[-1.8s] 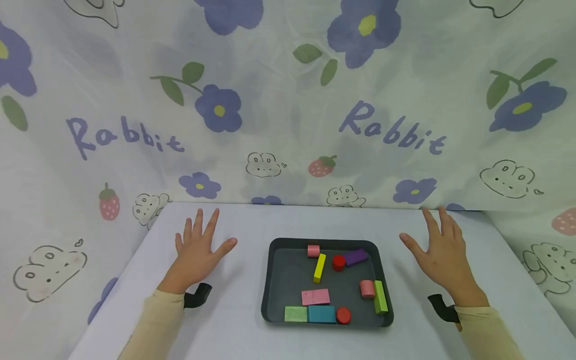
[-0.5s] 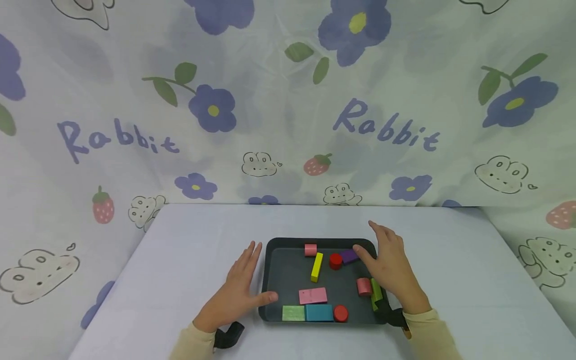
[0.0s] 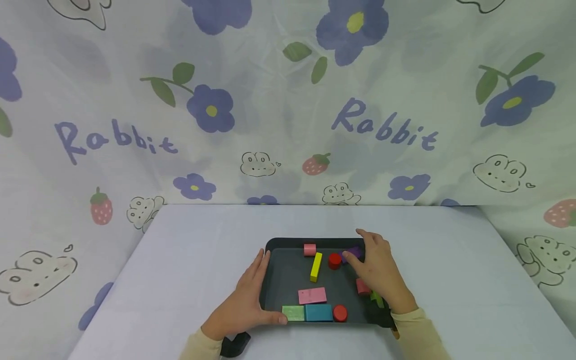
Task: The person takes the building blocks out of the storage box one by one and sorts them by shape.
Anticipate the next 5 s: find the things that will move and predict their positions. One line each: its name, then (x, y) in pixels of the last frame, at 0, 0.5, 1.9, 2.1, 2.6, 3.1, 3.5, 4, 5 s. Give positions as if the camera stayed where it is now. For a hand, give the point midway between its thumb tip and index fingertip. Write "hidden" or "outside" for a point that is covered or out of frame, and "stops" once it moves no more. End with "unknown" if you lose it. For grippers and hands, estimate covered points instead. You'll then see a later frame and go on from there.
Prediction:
purple rectangular block: (352, 254) (352, 254) (347, 259) (348, 259) (354, 254) (361, 245) (365, 240) (373, 237) (382, 235)
right hand: (344, 243) (341, 250) (337, 263) (339, 263) (343, 255) (351, 246) (355, 243) (363, 238) (372, 235)

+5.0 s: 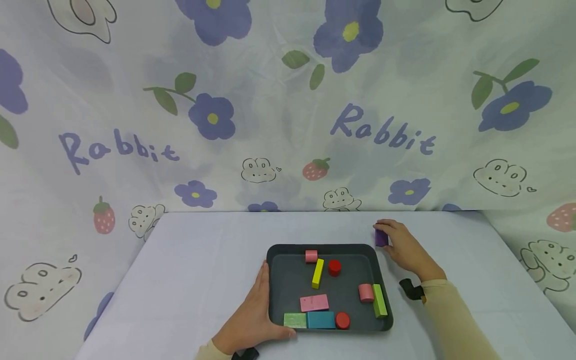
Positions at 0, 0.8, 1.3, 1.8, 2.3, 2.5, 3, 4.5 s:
right hand: (372, 237) (374, 238) (374, 236) (374, 236) (371, 239) (366, 242) (349, 245) (304, 268)

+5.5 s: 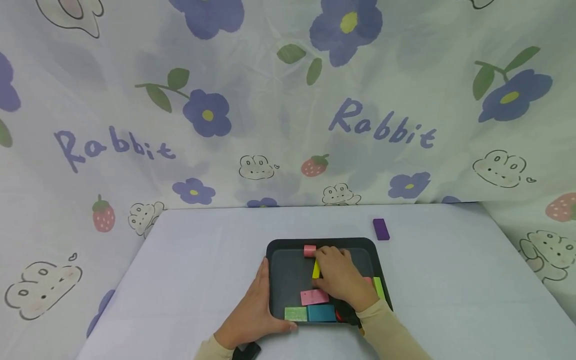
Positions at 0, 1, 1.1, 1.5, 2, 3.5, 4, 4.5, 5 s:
yellow rectangular block: (316, 269) (327, 252) (330, 249) (341, 240) (353, 234) (389, 223) (393, 224) stops
right hand: (304, 272) (315, 253) (318, 250) (330, 242) (345, 234) (384, 224) (388, 225) (389, 228) (388, 230)

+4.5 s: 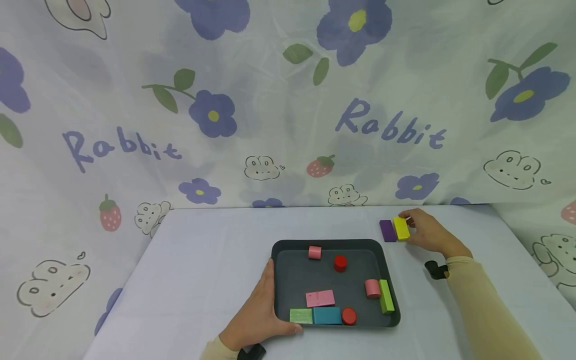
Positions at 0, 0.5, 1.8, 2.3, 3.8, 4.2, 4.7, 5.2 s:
pink rectangular block: (320, 298) (320, 298) (320, 298) (320, 298) (320, 298) (320, 298) (316, 296) (320, 285)
right hand: (396, 229) (395, 232) (385, 229) (352, 246) (300, 290) (304, 298) (307, 301) (311, 287)

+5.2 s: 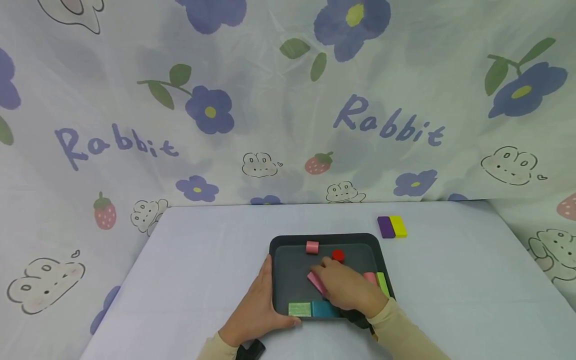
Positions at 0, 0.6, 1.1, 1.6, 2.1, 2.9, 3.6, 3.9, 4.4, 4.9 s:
pink rectangular block: (317, 283) (321, 276) (320, 276) (320, 271) (329, 260) (354, 241) (380, 228) (385, 226) (401, 226) (408, 225)
right hand: (308, 285) (310, 280) (309, 279) (308, 273) (317, 261) (344, 242) (369, 229) (375, 228) (391, 228) (399, 226)

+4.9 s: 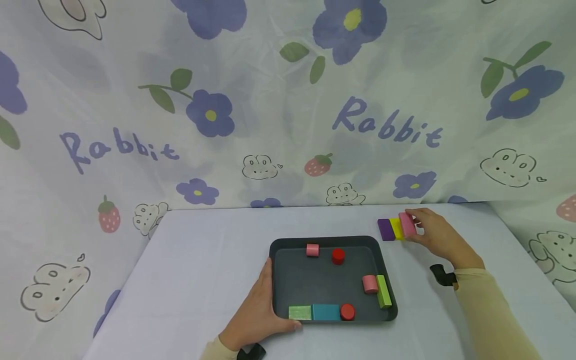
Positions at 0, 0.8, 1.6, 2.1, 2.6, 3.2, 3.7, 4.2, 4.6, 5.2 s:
right hand: (399, 227) (403, 224) (400, 227) (398, 227) (400, 228) (377, 227) (355, 244) (331, 262) (316, 271) (306, 286)

